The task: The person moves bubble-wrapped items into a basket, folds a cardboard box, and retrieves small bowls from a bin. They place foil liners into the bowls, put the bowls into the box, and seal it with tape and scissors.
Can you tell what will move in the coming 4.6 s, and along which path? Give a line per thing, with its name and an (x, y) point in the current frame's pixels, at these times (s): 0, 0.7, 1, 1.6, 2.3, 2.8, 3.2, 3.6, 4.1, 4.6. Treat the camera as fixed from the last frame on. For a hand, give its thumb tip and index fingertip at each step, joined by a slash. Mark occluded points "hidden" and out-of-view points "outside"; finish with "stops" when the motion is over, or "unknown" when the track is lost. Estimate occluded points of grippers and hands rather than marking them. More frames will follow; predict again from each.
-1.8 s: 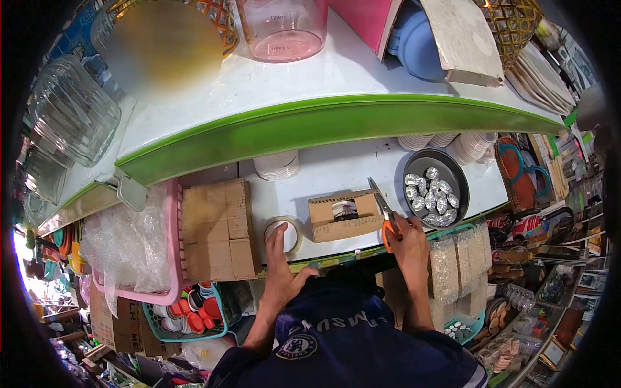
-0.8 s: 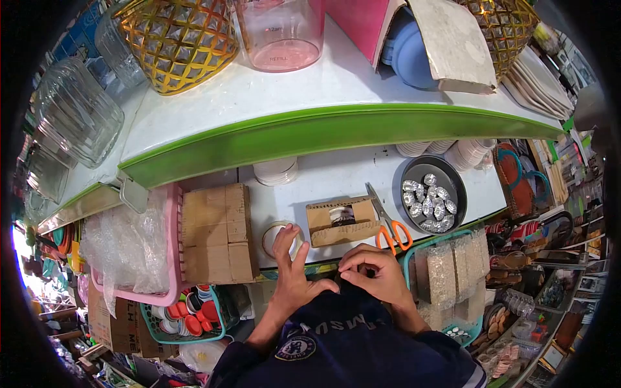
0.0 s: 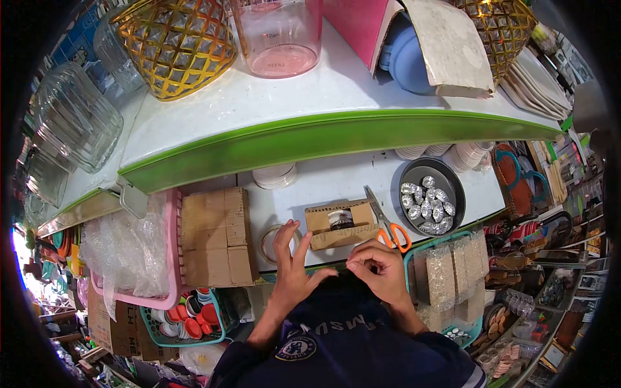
strip of clear tape: (343, 270) (349, 260) (348, 260) (346, 259) (328, 230) (315, 228) stops
left hand: (338, 275)/(311, 233) (313, 236)/(310, 223) (312, 236)/(310, 226) (310, 236)/(311, 227) (314, 243)/(312, 232) stops
right hand: (348, 266)/(348, 262) (358, 256)/(358, 252) (357, 256)/(358, 252) (356, 255)/(356, 251) (337, 230)/(339, 226) (316, 221)/(320, 225) (317, 221)/(320, 225) (319, 220)/(320, 219) (319, 218)/(326, 208) (317, 218)/(323, 201)

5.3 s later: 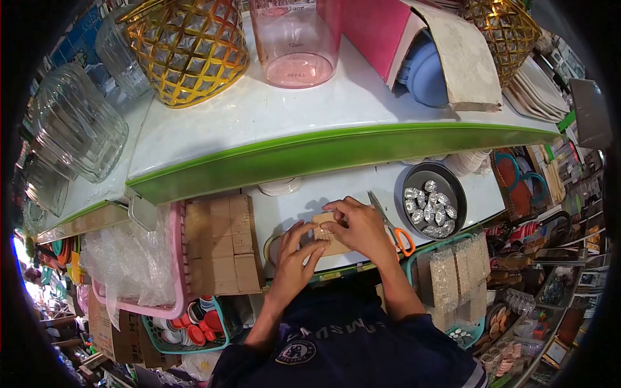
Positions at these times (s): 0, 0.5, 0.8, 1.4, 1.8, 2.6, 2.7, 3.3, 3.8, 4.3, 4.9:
roll of clear tape: (284, 250) (284, 250) (284, 250) (284, 250) (284, 250) (280, 255) (280, 255) (302, 245) (325, 257) (329, 259) (327, 265)
left hand: (323, 251)/(326, 241) (319, 249)/(324, 243) (319, 250)/(324, 243) (319, 252)/(325, 246) (322, 253)/(326, 244) (303, 264)/(293, 247) (301, 265)/(291, 251) (309, 267)/(300, 246) (340, 284)/(327, 276) (352, 285)/(341, 273) (354, 291)/(343, 273)
right hand: (324, 228)/(328, 210) (326, 230)/(329, 211) (326, 229)/(329, 212) (327, 225)/(330, 211) (327, 227)/(329, 212) (329, 220)/(331, 210) (329, 221)/(331, 210) (333, 218)/(333, 214) (345, 271)/(336, 248) (346, 285)/(344, 251) (351, 276)/(349, 258)

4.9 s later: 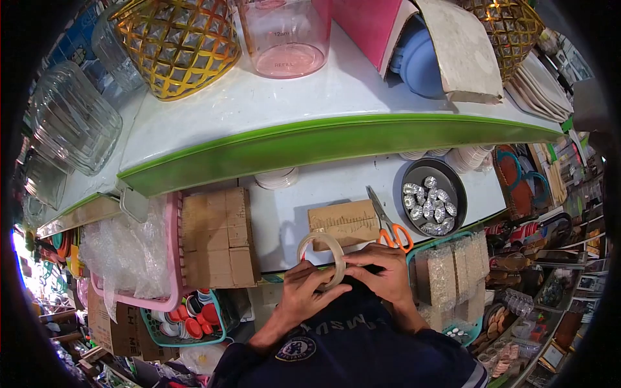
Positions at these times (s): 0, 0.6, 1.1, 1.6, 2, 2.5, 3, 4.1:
small cardboard box: (343, 224) (343, 224) (343, 224) (343, 224) (343, 227) (342, 226) (343, 231) (335, 245)
roll of clear tape: (321, 260) (318, 264) (314, 271) (286, 243) stops
left hand: (348, 288)/(337, 269) (344, 291)/(330, 274) (338, 297)/(325, 279) (307, 263)/(298, 252) (308, 260)/(296, 240) (321, 253)/(321, 237) (309, 250)/(319, 237) (322, 301)/(303, 269)
right hand: (345, 272)/(343, 254) (341, 268)/(343, 261) (338, 279)/(337, 270) (328, 254)/(325, 237) (325, 252)/(322, 239) (338, 231)/(337, 219) (319, 231)/(315, 208) (337, 222)/(345, 215)

